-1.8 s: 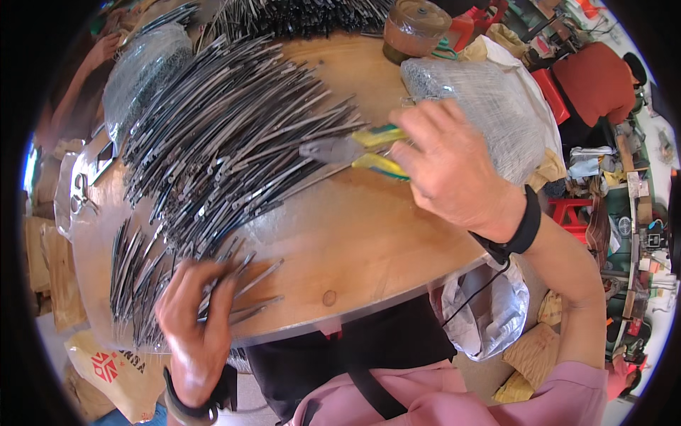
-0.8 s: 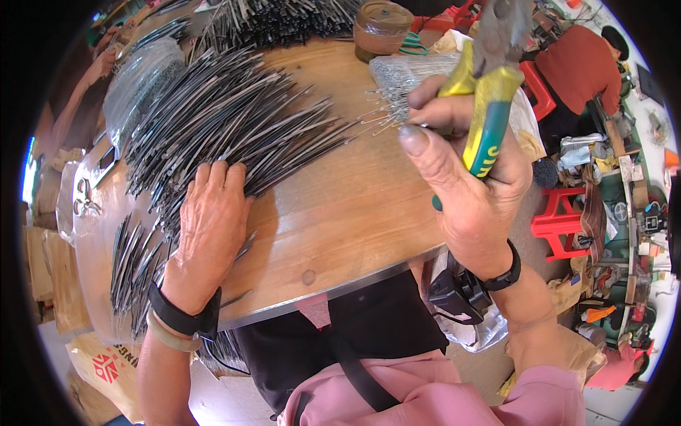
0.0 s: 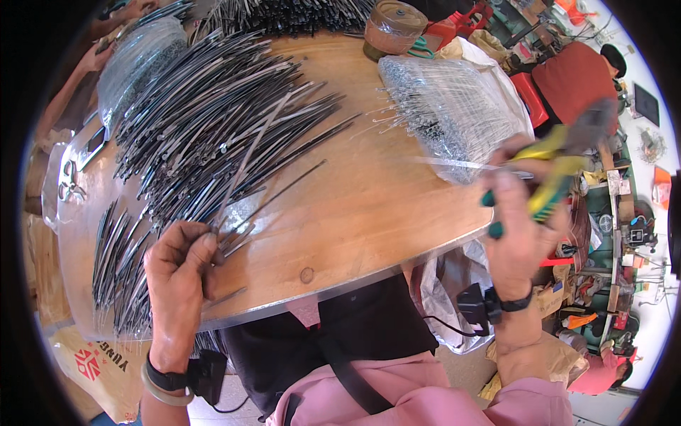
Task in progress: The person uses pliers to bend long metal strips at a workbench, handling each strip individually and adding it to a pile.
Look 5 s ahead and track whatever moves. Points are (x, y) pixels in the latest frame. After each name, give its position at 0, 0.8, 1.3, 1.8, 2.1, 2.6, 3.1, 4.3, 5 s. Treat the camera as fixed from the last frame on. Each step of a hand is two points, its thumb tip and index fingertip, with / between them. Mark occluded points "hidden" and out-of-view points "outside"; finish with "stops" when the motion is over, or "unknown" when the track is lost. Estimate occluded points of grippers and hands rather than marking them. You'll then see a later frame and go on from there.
yellow and green pliers: (560, 158) (456, 211) (456, 218) (423, 241) (460, 231) (447, 249) (334, 298) (356, 321) (376, 117)
hinged metal strip: (236, 183) (235, 299) (234, 306) (237, 308) (227, 314) (238, 310) (259, 292) (359, 368) (168, 282)
thin wire with looped end: (458, 163) (380, 312) (369, 304) (365, 325) (363, 311) (354, 320) (332, 332) (317, 296) hidden
left hand: (209, 238)/(212, 240) (310, 333)/(305, 319) (308, 338)/(303, 326) (309, 337)/(305, 325) (314, 348)/(309, 335) (310, 357)/(307, 349) (320, 360)/(322, 354) (297, 332)/(287, 331) (165, 307)/(150, 287)
right hand: (493, 177)/(500, 166) (451, 255)/(447, 242) (445, 260)/(440, 248) (427, 280)/(421, 270) (432, 282)/(429, 268) (407, 291)/(412, 276) (376, 311)/(361, 294) (371, 348)/(360, 323) (405, 129)/(397, 112)

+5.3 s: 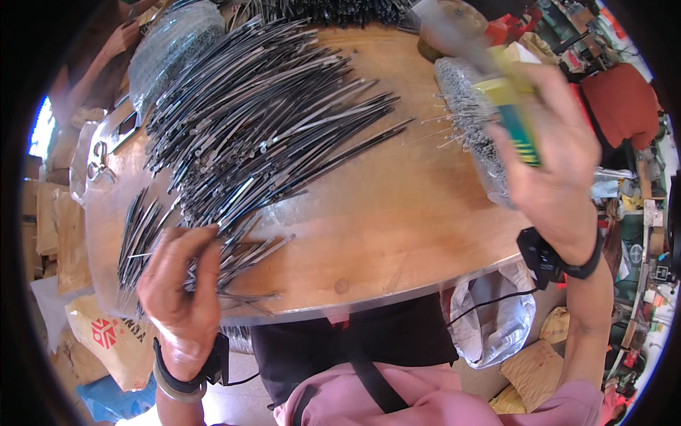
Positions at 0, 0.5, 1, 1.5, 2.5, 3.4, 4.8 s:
yellow and green pliers: (498, 80) (528, 48) (512, 222) (495, 247) (465, 297) (399, 345) (417, 315)
hinged metal strip: hidden hidden hidden (298, 210) (331, 266) (380, 273) (451, 340)
thin wire with looped end: hidden hidden (405, 248) (517, 324) (399, 323) hidden (363, 314)
left hand: (209, 245)/(206, 231) (231, 213)/(231, 201) (273, 146)/(271, 141) (272, 307)/(267, 299) (357, 350)/(360, 341) (381, 351)/(393, 333) (350, 340)/(343, 333)
right hand: (501, 126)/(508, 104) (490, 132)/(505, 107) (473, 258)/(482, 247) (508, 290)/(495, 287) (446, 310)/(451, 292) (424, 357)/(421, 333) (418, 345)/(414, 316)

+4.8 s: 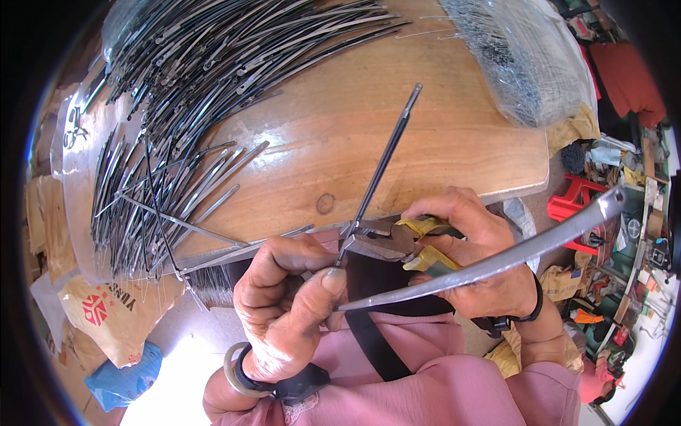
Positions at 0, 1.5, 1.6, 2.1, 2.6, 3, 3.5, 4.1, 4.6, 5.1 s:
yellow and green pliers: (419, 244) (397, 241) (396, 242) (395, 243) (395, 242) (396, 242) (397, 244) (398, 246) (401, 248) (394, 243)
hinged metal strip: (468, 275) (438, 235) (433, 237) (431, 239) (435, 249) (450, 290) (456, 303) (452, 328) (423, 351) (429, 326)
left hand: (332, 276)/(323, 266) (326, 254)/(321, 248) (323, 256)/(318, 250) (320, 257)/(315, 251) (319, 251)/(314, 246) (322, 252)/(314, 246) (322, 249)/(311, 247) (325, 256)/(314, 250) (330, 253)/(325, 243) (319, 251)/(317, 239)
right hand: (420, 285)/(416, 245) (408, 275)/(405, 242) (406, 275)/(405, 243) (405, 276)/(403, 244) (403, 271)/(402, 244) (404, 269)/(401, 240) (402, 269)/(403, 242) (404, 262)/(403, 242) (406, 268)/(407, 245) (398, 271)/(400, 239)

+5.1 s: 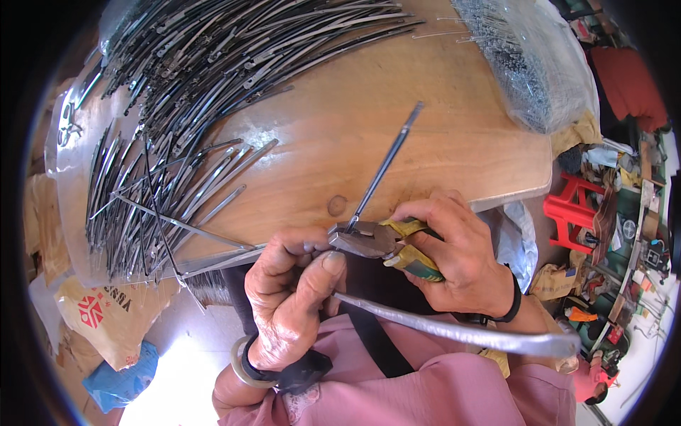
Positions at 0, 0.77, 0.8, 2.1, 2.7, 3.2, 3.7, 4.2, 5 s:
yellow and green pliers: (402, 245) (391, 263) (389, 262) (413, 178) (408, 182) (403, 182) (411, 294) (315, 296) (241, 212)
hinged metal strip: (442, 329) (336, 232) (340, 234) (335, 241) (352, 254) (355, 261) (380, 342) (268, 319) (153, 225)
left hand: (331, 256)/(329, 243) (305, 271)/(314, 268) (305, 271)/(313, 268) (346, 299)/(358, 291) (343, 288)/(347, 288) (353, 287)/(351, 287) (333, 303)/(326, 297) (244, 309)/(234, 305) (130, 234)/(120, 215)
right hand: (406, 273)/(409, 241) (393, 310)/(382, 269) (393, 310)/(383, 270) (405, 225)/(392, 221) (389, 235)/(383, 225) (382, 238)/(373, 228) (407, 328)/(399, 298) (346, 324)/(338, 294) (284, 237)/(262, 214)

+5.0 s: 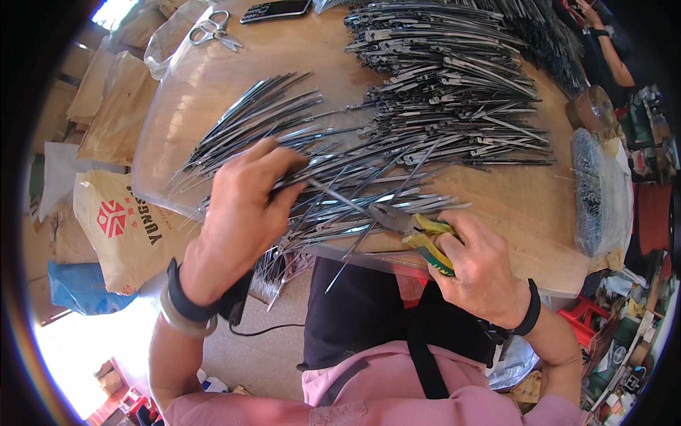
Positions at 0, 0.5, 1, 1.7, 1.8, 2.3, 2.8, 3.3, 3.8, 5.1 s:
yellow and green pliers: (421, 232) (389, 183) (472, 203) (523, 218) (532, 221) (532, 221) (522, 225) (518, 220) (613, 215) (606, 262)
bunch of wired metal strips: (293, 165) (285, 170) (289, 166) (258, 131) (263, 131) (257, 149) (240, 96) (228, 111) stops
left hand: (294, 186)/(297, 162) (264, 241)/(267, 199) (342, 236)/(342, 182) (258, 181)/(241, 75) (260, 177)/(249, 69) (238, 191)/(216, 137) (246, 155)/(205, 83) (391, 167)/(395, 163) (380, 148)/(381, 146) (430, 305)/(440, 268)
right hand: (438, 265)/(442, 243) (414, 208)/(419, 193) (471, 238)/(484, 216) (466, 233)/(469, 202) (463, 239)/(464, 210) (472, 248)/(471, 226) (506, 258)/(532, 225) (499, 252)/(518, 235) (584, 234)/(594, 225) (595, 286)/(590, 282)

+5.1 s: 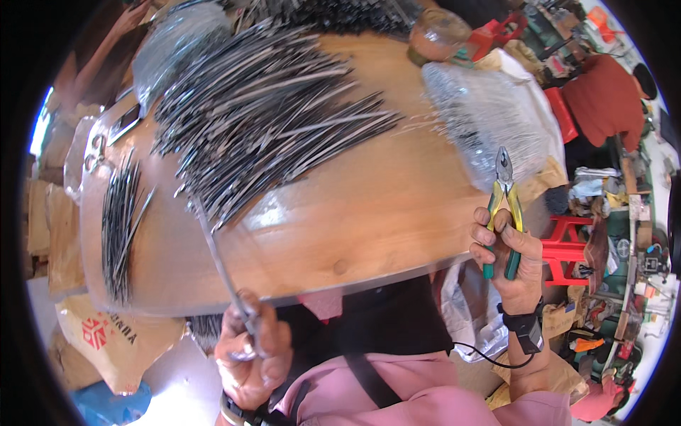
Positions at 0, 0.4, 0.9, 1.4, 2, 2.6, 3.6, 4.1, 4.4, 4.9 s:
yellow and green pliers: (504, 198) (439, 203) (304, 281) (313, 296) (378, 294) (282, 273) (416, 102) (531, 126) (533, 144) (535, 202)
hinged metal strip: (221, 266) (221, 277) (269, 289) (283, 327) (311, 321) (208, 311) (160, 246) stops
thin wire with looped end: hidden (363, 279) (316, 315) (317, 328) hidden hidden hidden hidden hidden hidden
hinged metal strip: hidden hidden hidden hidden hidden hidden hidden (321, 236) (325, 251) (267, 278)
left hand: (242, 339)/(250, 303) (291, 317)/(290, 311) (307, 347)/(307, 342) (299, 329)/(309, 323) (304, 315)/(311, 313) (228, 285)/(228, 283) (242, 158)/(244, 149) (258, 277)/(261, 273) (282, 317)/(279, 307) (280, 356)/(290, 323)
right hand: (511, 229)/(505, 226) (438, 241)/(435, 230) (358, 289)/(341, 266) (370, 306)/(347, 287) (386, 314)/(390, 295) (327, 313)/(322, 282) (442, 135)/(443, 121) (531, 152)/(539, 136) (551, 172)/(554, 156) (514, 219)/(514, 207)

